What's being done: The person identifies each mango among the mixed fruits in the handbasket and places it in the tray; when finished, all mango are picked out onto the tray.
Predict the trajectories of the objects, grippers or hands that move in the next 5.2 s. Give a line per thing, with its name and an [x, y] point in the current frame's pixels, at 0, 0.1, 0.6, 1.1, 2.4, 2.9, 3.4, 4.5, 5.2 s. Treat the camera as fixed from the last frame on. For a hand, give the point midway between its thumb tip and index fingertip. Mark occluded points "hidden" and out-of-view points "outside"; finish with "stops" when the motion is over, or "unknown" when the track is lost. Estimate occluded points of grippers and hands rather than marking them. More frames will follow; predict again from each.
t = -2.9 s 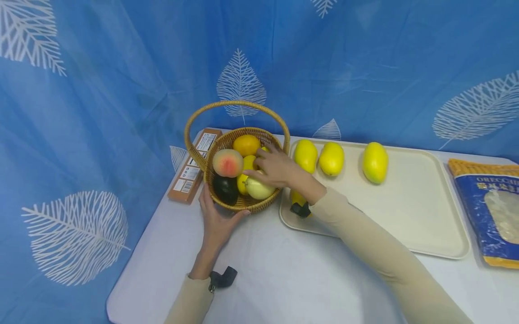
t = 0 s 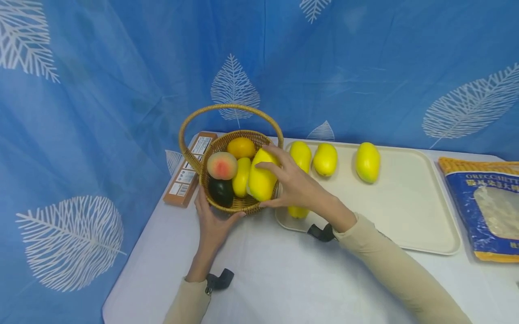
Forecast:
yellow mango: [263, 175] [260, 182] [264, 170] [271, 179] [334, 201] [333, 202] [341, 203] stops
pale white onion: [260, 187] [260, 187] [260, 187] [260, 187] [260, 187] [260, 187] [260, 187] [260, 187] [263, 169]
right hand: [259, 187] [258, 194] [261, 183] [268, 189] [332, 209] [330, 210] [320, 208] [236, 216] [240, 201]

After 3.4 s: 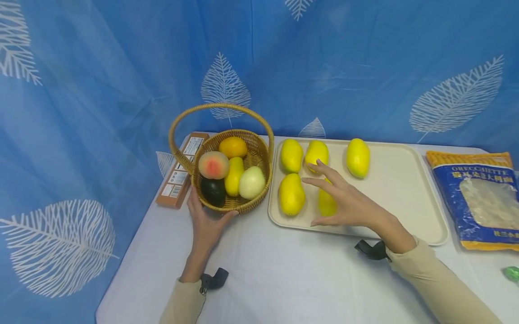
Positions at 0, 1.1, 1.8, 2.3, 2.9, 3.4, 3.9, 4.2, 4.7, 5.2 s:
yellow mango: [234, 176] [234, 176] [233, 177] [232, 178] [232, 177] [233, 180] [236, 183] [245, 188] [243, 193] [247, 188]
pale white onion: [252, 183] [252, 183] [253, 165] stops
pink and yellow peach: [213, 165] [213, 165] [213, 165] [213, 165] [213, 165] [213, 165] [213, 165] [225, 168] stops
right hand: [310, 203] [228, 213] [232, 199] [226, 201] [228, 203] [228, 199] [238, 194] [252, 195] [238, 194] [246, 193]

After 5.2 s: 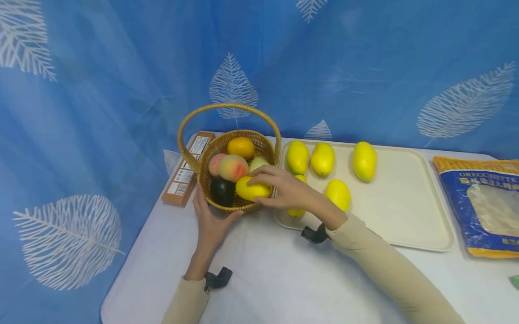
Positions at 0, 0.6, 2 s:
yellow mango: [254, 188] [321, 164] [373, 202]
right hand: [253, 193] [326, 177] [373, 212]

